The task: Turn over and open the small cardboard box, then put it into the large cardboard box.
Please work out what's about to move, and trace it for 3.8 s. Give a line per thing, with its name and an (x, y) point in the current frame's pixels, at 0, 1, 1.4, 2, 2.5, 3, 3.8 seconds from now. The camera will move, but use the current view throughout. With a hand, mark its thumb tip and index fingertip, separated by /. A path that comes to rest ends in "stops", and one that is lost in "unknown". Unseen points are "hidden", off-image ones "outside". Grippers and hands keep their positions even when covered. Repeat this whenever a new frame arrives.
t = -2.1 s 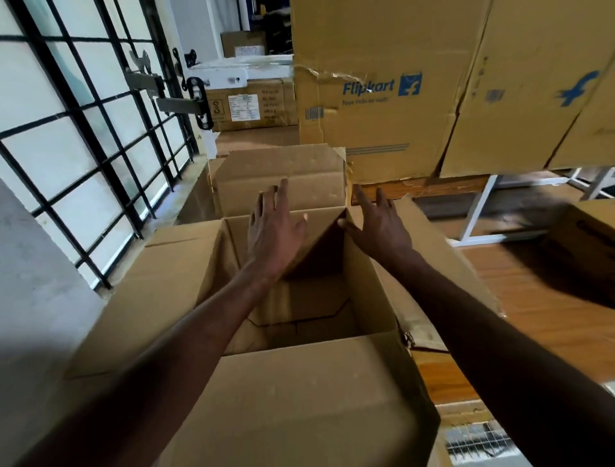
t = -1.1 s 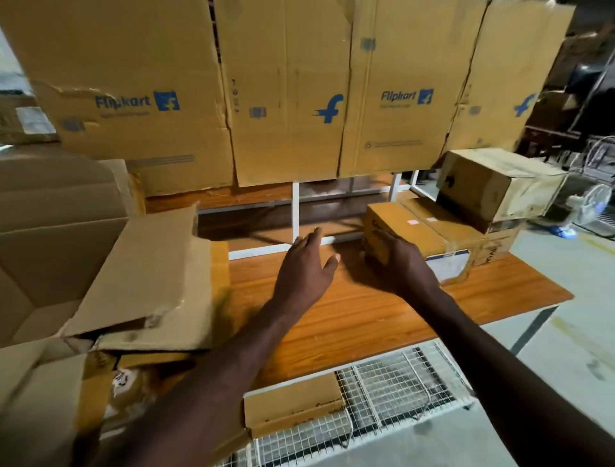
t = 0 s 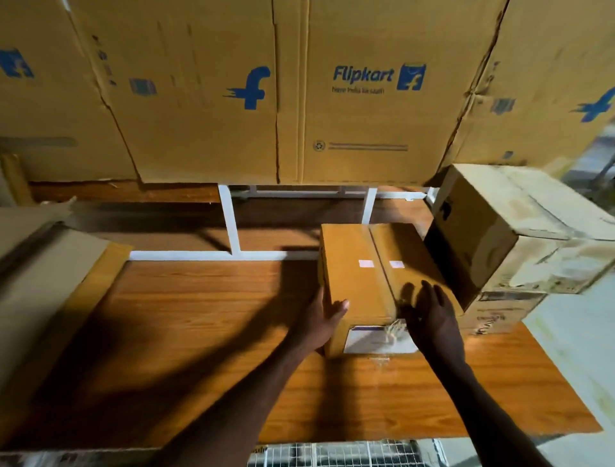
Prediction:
small orange-brown cardboard box: (377, 287) (340, 295) (283, 306) (274, 314) (259, 292) (261, 299) (266, 307)
left hand: (349, 299)/(329, 283) (278, 323)/(290, 328) (188, 343)/(200, 341) (118, 348)/(157, 344) (102, 304)/(124, 278) (163, 354)/(144, 330) (150, 300)/(152, 295)
right hand: (405, 309)/(427, 289) (378, 358)/(387, 335) (280, 386)/(297, 351) (214, 393)/(256, 357) (233, 340)/(251, 298) (242, 357)/(276, 315) (242, 307)/(287, 278)

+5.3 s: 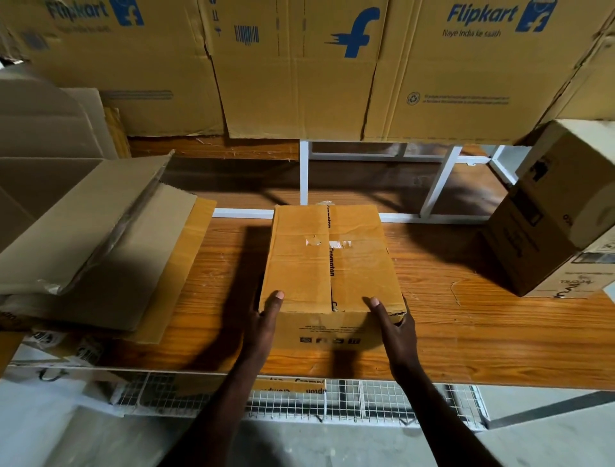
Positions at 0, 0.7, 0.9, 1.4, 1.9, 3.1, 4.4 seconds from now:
small orange-brown cardboard box: (332, 274) (351, 223) (344, 199) (84, 148) outside outside outside
left hand: (282, 295)/(268, 284) (290, 243)/(283, 236) (273, 224)/(262, 209) outside outside outside outside
right hand: (373, 300)/(381, 290) (401, 250)/(409, 239) (400, 230)/(405, 221) (204, 199)/(226, 183) outside outside outside/(4, 263)

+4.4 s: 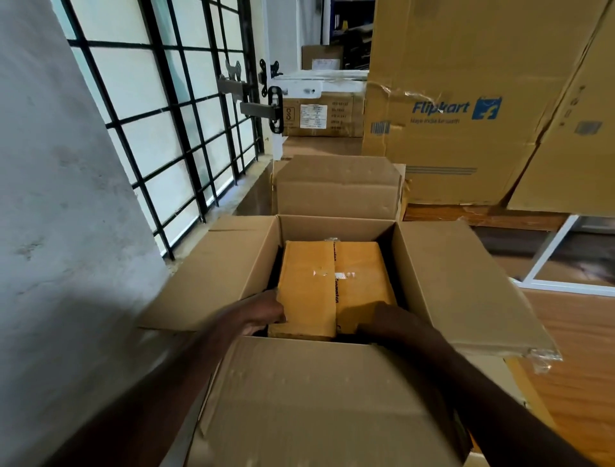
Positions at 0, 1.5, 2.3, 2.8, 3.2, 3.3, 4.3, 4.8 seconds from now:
left hand: (285, 321)/(299, 304) (287, 282)/(287, 280) (334, 281)/(330, 285) (326, 248)/(328, 249) (323, 302)/(328, 288) (321, 323)/(323, 292) (336, 333)/(332, 340) (329, 321)/(333, 319)
right hand: (355, 331)/(367, 320) (320, 312)/(316, 289) (425, 269)/(418, 266) (378, 248)/(366, 246) (372, 268)/(362, 269) (368, 272)/(360, 272) (348, 249)/(345, 226) (342, 251)/(349, 225)

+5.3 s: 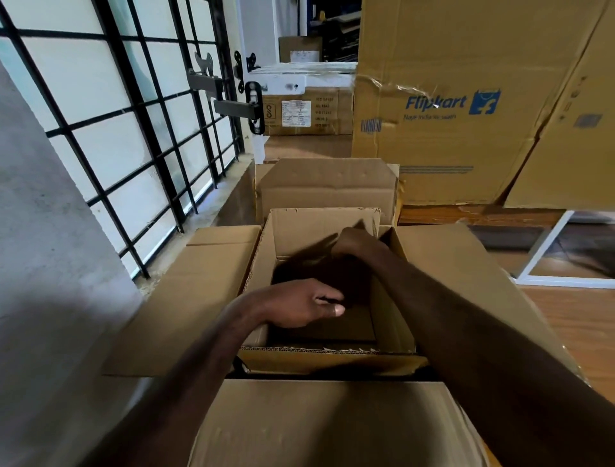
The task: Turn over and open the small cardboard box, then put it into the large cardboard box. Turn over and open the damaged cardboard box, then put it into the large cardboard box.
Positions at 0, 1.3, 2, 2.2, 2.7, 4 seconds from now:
small orange-brown cardboard box: (327, 294) (326, 291) (339, 246) stops
left hand: (338, 306)/(341, 306) (383, 299)/(393, 294) outside outside outside outside
right hand: (333, 255)/(340, 255) (392, 267)/(390, 242) outside outside outside outside

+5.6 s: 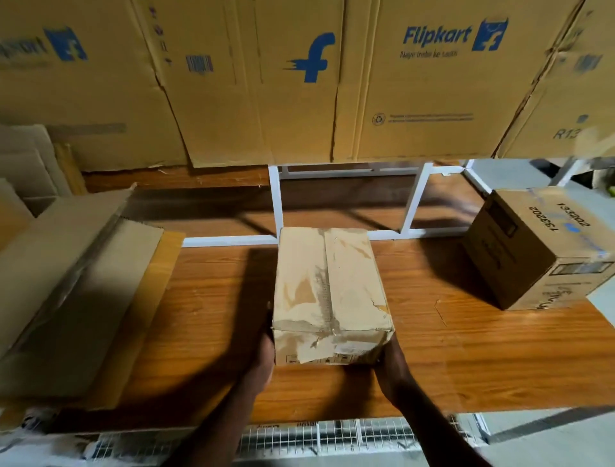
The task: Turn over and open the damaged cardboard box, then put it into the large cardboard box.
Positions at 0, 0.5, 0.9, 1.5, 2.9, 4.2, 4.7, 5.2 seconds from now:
damaged pale cardboard box: (330, 294) (327, 287) (326, 280) (322, 268) (319, 290) (320, 302) (312, 237) (84, 183)

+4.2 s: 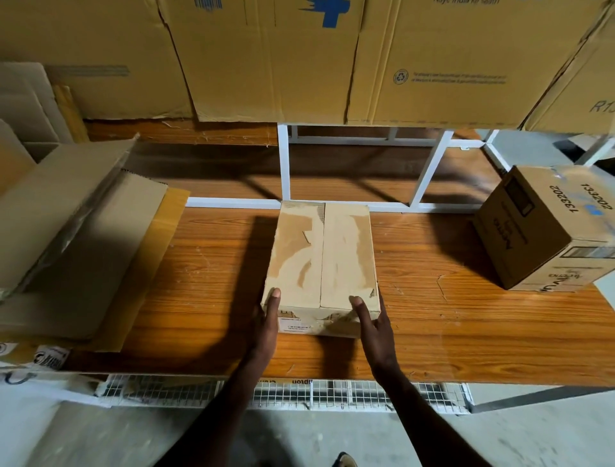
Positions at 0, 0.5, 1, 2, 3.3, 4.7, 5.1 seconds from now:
damaged pale cardboard box: (322, 268) (319, 201) outside outside outside outside outside
left hand: (279, 284)/(269, 287) (259, 236)/(258, 247) outside unknown
right hand: (354, 297)/(369, 282) (374, 243)/(387, 221) (142, 201)/(187, 161) outside outside outside outside

